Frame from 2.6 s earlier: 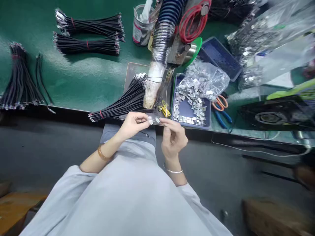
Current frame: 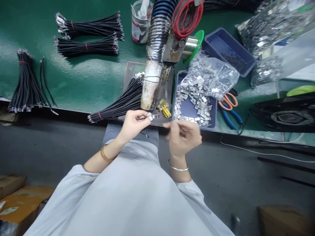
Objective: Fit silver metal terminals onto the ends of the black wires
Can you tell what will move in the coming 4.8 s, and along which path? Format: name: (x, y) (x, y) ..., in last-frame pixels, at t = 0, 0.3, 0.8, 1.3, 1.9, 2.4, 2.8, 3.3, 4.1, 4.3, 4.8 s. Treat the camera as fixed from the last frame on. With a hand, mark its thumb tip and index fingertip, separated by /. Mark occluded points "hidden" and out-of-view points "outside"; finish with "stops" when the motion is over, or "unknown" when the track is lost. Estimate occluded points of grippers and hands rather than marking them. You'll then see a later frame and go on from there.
left hand: (156, 119)/(152, 121) (154, 118)/(150, 122) (154, 119)/(152, 120) (154, 118)/(152, 121) (153, 121)/(152, 124) (150, 125)/(151, 129) (151, 122)/(151, 126) (151, 118)/(150, 123) (152, 117)/(150, 122) (151, 116)/(151, 121) (152, 122)/(152, 126)
right hand: (173, 121)/(172, 121) (168, 120)/(169, 119) (157, 118)/(156, 121) (157, 117)/(155, 120) (162, 118)/(161, 121) (159, 120)/(157, 122) (176, 124)/(177, 116) (156, 119)/(154, 124) (156, 119)/(154, 124) (156, 118)/(155, 123) (168, 119)/(166, 121)

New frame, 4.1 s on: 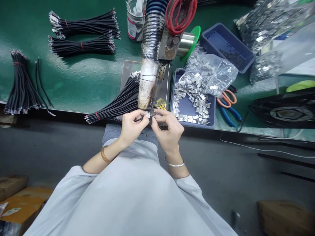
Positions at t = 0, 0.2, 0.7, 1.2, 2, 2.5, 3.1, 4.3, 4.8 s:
black wire with silver end: (140, 118) (140, 118) (141, 122) (140, 120) (140, 119) (140, 123) (140, 119) (140, 124) (133, 121)
silver metal terminal: (152, 113) (152, 114) (154, 120) (152, 116) (152, 116) (153, 119) (152, 113) (153, 120) (140, 117)
left hand: (149, 116)/(148, 121) (149, 115)/(148, 121) (150, 121)/(149, 125) (149, 118)/(149, 123) (148, 118)/(148, 123) (148, 122)/(148, 127) (148, 117)/(149, 122) (148, 123)/(147, 127) (139, 116)/(141, 119)
right hand: (154, 118)/(152, 123) (154, 117)/(153, 122) (165, 118)/(163, 120) (155, 120)/(154, 123) (154, 119)/(154, 124) (187, 129)/(183, 129) (154, 119)/(151, 118) (160, 123)/(156, 123) (185, 118)/(186, 110)

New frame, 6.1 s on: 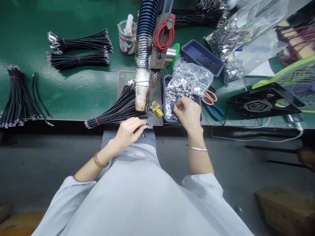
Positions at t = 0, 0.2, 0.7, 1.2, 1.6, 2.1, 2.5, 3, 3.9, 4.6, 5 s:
black wire with silver end: (141, 127) (138, 124) (137, 124) (138, 124) (137, 121) (137, 119) (138, 119) (138, 119) (139, 123) stops
silver metal terminal: (174, 107) (169, 113) (151, 121) (151, 121) (153, 121) (148, 117) (149, 116) (148, 116) (150, 120) stops
left hand: (144, 125)/(147, 126) (147, 123)/(146, 126) (151, 124)/(145, 127) (150, 126)/(147, 127) (150, 121)/(147, 123) (147, 119)/(147, 122) (148, 118)/(148, 120) (147, 117)/(147, 120) (148, 123)/(148, 124) (144, 119)/(147, 121) (146, 119)/(147, 122)
right hand: (176, 108)/(178, 109) (170, 112)/(170, 118) (155, 121)/(153, 123) (154, 121)/(153, 124) (156, 125)/(154, 127) (149, 125)/(149, 127) (152, 121)/(150, 124) (151, 121)/(150, 124) (153, 118)/(154, 120) (150, 118)/(149, 121) (151, 121)/(149, 126)

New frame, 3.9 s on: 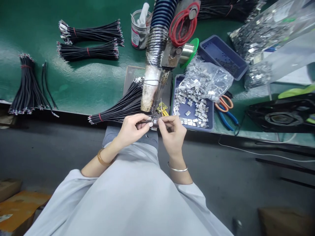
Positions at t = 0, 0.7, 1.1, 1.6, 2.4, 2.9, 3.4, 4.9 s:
left hand: (152, 124)/(152, 125) (149, 119)/(151, 122) (151, 119)/(152, 123) (148, 126)/(147, 131) (152, 123)/(150, 127) (152, 119)/(152, 121) stops
right hand: (159, 119)/(159, 122) (155, 119)/(154, 122) (155, 123)/(154, 127) (156, 122)/(155, 125) (181, 125)/(183, 120) (157, 121)/(155, 125) (157, 123)/(156, 129) (186, 114)/(188, 117)

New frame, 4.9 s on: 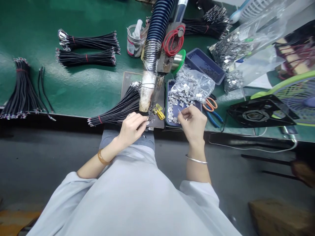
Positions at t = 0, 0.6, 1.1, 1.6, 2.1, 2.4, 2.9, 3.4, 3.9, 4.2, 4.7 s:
silver metal terminal: (179, 113) (150, 121) (151, 121) (152, 122) (152, 119) (153, 117) stops
left hand: (146, 120)/(149, 122) (149, 124)/(148, 126) (151, 125)/(149, 128) (153, 123)/(148, 125) (151, 120)/(150, 123) (150, 120)/(150, 123) stops
right hand: (180, 114)/(182, 117) (151, 123)/(150, 124) (151, 124)/(150, 127) (157, 126)/(154, 129) (153, 128)/(151, 130) (155, 124)/(154, 126) (154, 122)/(153, 125) (154, 120)/(153, 124) (153, 120)/(153, 124) (153, 122)/(152, 125) (153, 119)/(151, 122)

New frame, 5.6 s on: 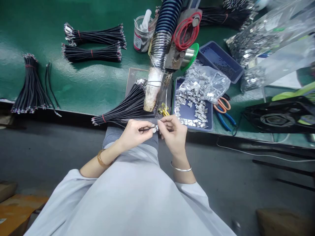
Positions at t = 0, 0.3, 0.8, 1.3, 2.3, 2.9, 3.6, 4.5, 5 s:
black wire with silver end: (146, 128) (144, 125) (145, 119) (145, 120) (144, 117) (146, 125) (147, 125) (144, 121) (145, 120)
silver metal terminal: (157, 128) (157, 123) (157, 116) (156, 117) hidden hidden hidden hidden hidden
silver metal terminal: hidden hidden hidden hidden (186, 105) (170, 121) (156, 121) (159, 119) (157, 118)
left hand: (154, 131)/(155, 133) (154, 125)/(154, 127) (154, 119)/(155, 121) (153, 120)/(154, 122) (146, 116)/(147, 119) (153, 125)/(154, 125) (155, 125)/(156, 127) (158, 122)/(154, 124) (157, 122)/(154, 121)
right hand: (157, 121)/(159, 125) (169, 125)/(170, 123) (158, 120)/(157, 123) (159, 122)/(159, 128) (186, 106)/(189, 107) (171, 121)/(173, 126) (158, 124)/(156, 126) (163, 126)/(162, 127) (158, 128)/(157, 130)

